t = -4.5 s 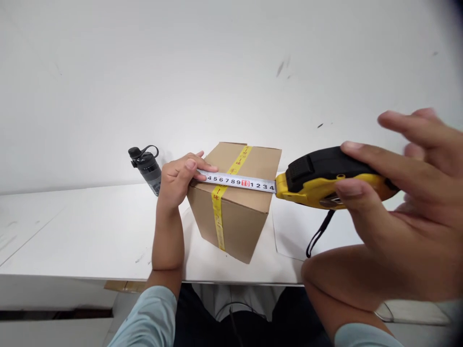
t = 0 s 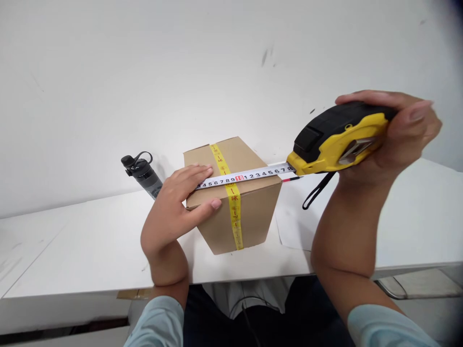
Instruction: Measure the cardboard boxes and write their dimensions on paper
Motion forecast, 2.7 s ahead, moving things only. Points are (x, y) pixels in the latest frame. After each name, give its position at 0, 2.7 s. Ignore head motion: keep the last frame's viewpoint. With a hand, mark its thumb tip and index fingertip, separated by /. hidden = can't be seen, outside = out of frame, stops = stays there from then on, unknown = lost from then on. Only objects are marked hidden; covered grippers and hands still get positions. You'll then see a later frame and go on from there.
brown cardboard box with yellow tape: (233, 194) (227, 208)
yellow and black tape measure: (341, 138) (323, 149)
left hand: (219, 201)/(217, 171) (171, 192)/(171, 147)
right hand: (434, 101)/(355, 106) (374, 128)/(360, 102)

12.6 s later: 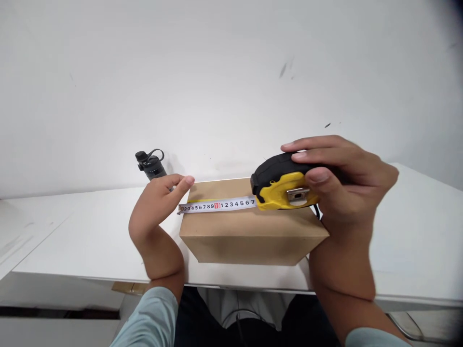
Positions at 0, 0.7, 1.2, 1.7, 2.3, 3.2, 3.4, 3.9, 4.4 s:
yellow and black tape measure: (288, 183) (313, 180) (314, 179) (305, 186) (292, 189) (339, 189) (357, 186) (364, 187) (352, 191)
right hand: (300, 172)/(300, 159) (330, 161)/(326, 155) (317, 161)/(308, 159) (292, 172)/(282, 173) (277, 174)/(275, 168) (360, 167)/(340, 163) (393, 166)/(365, 161) (396, 164)/(366, 163) (381, 166)/(356, 164)

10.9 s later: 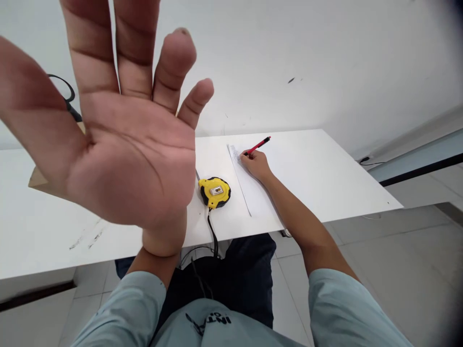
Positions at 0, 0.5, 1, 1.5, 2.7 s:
left hand: (32, 108)/(85, 10) (142, 66)/(163, 43) (171, 72)/(190, 55) (179, 63)/(203, 46) (179, 59)/(205, 45)

